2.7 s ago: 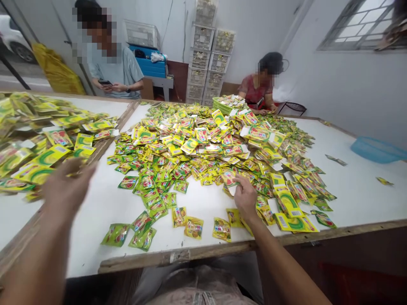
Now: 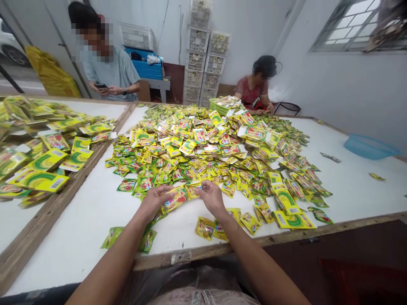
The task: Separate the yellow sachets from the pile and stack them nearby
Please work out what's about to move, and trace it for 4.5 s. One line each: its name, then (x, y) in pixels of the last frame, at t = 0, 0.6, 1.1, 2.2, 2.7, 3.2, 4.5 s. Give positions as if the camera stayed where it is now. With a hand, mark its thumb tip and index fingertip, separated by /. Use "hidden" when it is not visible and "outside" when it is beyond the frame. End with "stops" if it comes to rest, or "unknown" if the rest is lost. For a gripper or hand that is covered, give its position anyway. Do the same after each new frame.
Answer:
yellow carton with white flap: hidden hidden hidden hidden (198, 162) (167, 182) (181, 204)
green sachet: hidden hidden hidden hidden hidden (183, 174) (197, 196)
right hand: (193, 185)/(201, 188) (191, 187)/(189, 189) (179, 194)/(177, 195) (205, 161)/(201, 152) (194, 167)/(200, 160) (191, 178)/(183, 169) (196, 193)/(202, 194)

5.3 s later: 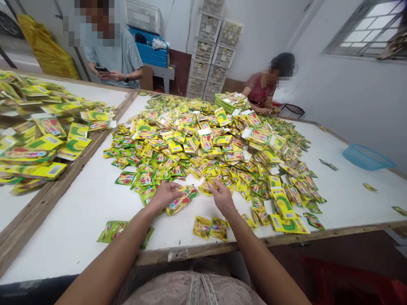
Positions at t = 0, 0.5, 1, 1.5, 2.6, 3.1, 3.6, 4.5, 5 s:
yellow sachet: (207, 187) (194, 193) hidden hidden hidden hidden hidden hidden hidden
yellow carton with white flap: hidden hidden hidden hidden hidden hidden (209, 162) (177, 184) (184, 190)
left hand: (189, 193)/(183, 192) (192, 199)/(189, 194) (192, 197)/(190, 191) (186, 185)/(186, 185) (75, 149)/(52, 143) (180, 173)/(181, 174) (184, 176)/(183, 180) (182, 181)/(180, 176) (189, 187)/(184, 186)
right hand: (209, 185)/(204, 186) (193, 190)/(194, 191) (194, 190)/(196, 181) (187, 188)/(190, 175) (210, 149)/(217, 143) (216, 151)/(220, 140) (216, 170)/(215, 168) (206, 180)/(204, 174) (209, 191)/(207, 194)

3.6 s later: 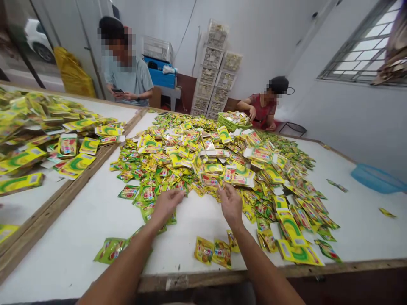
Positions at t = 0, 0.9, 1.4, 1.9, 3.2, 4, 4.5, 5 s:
yellow carton with white flap: (212, 179) (179, 200) (186, 207) (186, 217) (197, 223) (194, 221) (191, 224) (190, 226)
yellow sachet: hidden hidden (210, 212) (217, 216) (212, 214) (206, 213) hidden hidden
green sachet: hidden hidden hidden hidden hidden (232, 217) (215, 220) (207, 216)
left hand: (187, 192)/(185, 196) (185, 198)/(182, 192) (191, 205)/(186, 202) (195, 211)/(190, 210) (205, 216)/(202, 212) (200, 214)/(198, 212) (201, 214)/(200, 213) (203, 218)/(201, 215)
right hand: (218, 187)/(218, 185) (208, 197)/(207, 191) (211, 209)/(209, 212) (213, 214)/(216, 211) (247, 216)/(247, 212) (232, 219)/(230, 211) (210, 215)/(211, 212) (207, 208)/(208, 206)

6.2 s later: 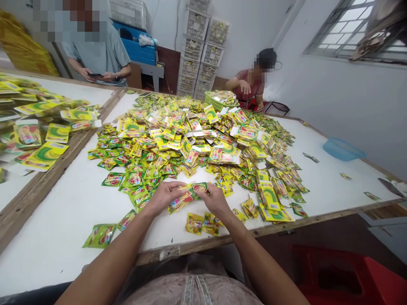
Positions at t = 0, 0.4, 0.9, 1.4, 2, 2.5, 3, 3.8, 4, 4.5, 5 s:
yellow carton with white flap: (182, 201) (182, 201) (180, 201) (179, 196) (181, 189) (176, 192) hidden hidden hidden hidden hidden
yellow carton with white flap: hidden hidden hidden hidden hidden hidden (224, 147) (164, 187) (166, 195) (167, 204) (154, 194)
yellow sachet: hidden hidden hidden hidden hidden hidden hidden (191, 170) (189, 177) (180, 192) (163, 179)
left hand: (189, 191)/(189, 188) (189, 191)/(190, 190) (186, 189)/(187, 187) (184, 184)/(184, 180) (189, 195)/(188, 187) (185, 189)/(180, 190) unknown
right hand: (195, 190)/(196, 193) (196, 188)/(195, 192) (190, 189)/(187, 196) (185, 191)/(185, 186) (186, 185)/(183, 191) (185, 184)/(183, 185) (217, 160)/(212, 153) (194, 175)/(187, 170) (194, 174)/(189, 172) (182, 182)/(178, 181) (174, 171)/(169, 170)

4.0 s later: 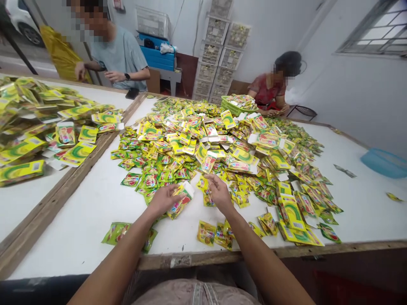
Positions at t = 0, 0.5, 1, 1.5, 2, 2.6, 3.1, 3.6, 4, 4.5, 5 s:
yellow carton with white flap: (180, 200) (181, 210) (168, 198) (175, 204) (176, 207) (177, 208) (177, 207) (181, 209) (180, 209) (176, 206) hidden
yellow sachet: (203, 184) (194, 199) (177, 184) (184, 190) hidden hidden hidden hidden hidden hidden hidden
green sachet: hidden hidden (186, 175) (196, 184) (194, 192) (193, 194) (191, 195) hidden hidden hidden hidden
left hand: (188, 195)/(184, 190) (190, 200)/(188, 197) (176, 187)/(171, 185) (184, 192)/(182, 189) (187, 201)/(189, 194) (188, 201)/(191, 192) (188, 198)/(189, 188) (189, 202)/(190, 194) (189, 199)/(191, 193) (183, 196)/(182, 189) unknown
right hand: (209, 181)/(204, 179) (196, 189)/(193, 187) (188, 176)/(184, 174) (194, 185)/(200, 182) (195, 193)/(200, 192) (189, 195)/(193, 192) (192, 190)/(194, 193) unknown

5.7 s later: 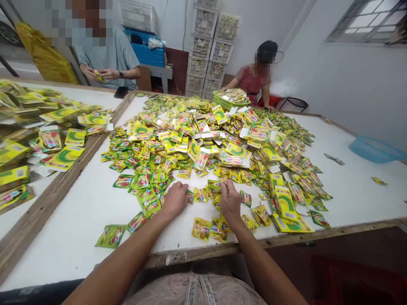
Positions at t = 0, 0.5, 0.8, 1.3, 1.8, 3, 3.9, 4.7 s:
green sachet: (215, 187) (214, 188) (214, 189) (212, 193) (207, 197) (216, 188) (207, 190) hidden
yellow sachet: (201, 195) (201, 195) (201, 195) (196, 191) (200, 197) (210, 186) (203, 192) hidden
yellow carton with white flap: hidden hidden hidden hidden hidden (203, 164) (195, 202) (194, 201)
left hand: (190, 195)/(187, 189) (186, 195)/(184, 191) (200, 194)/(196, 184) (202, 189)/(195, 190) (208, 198)/(203, 196) (207, 168)/(200, 165) (203, 198)/(200, 196) (200, 194)/(199, 192)

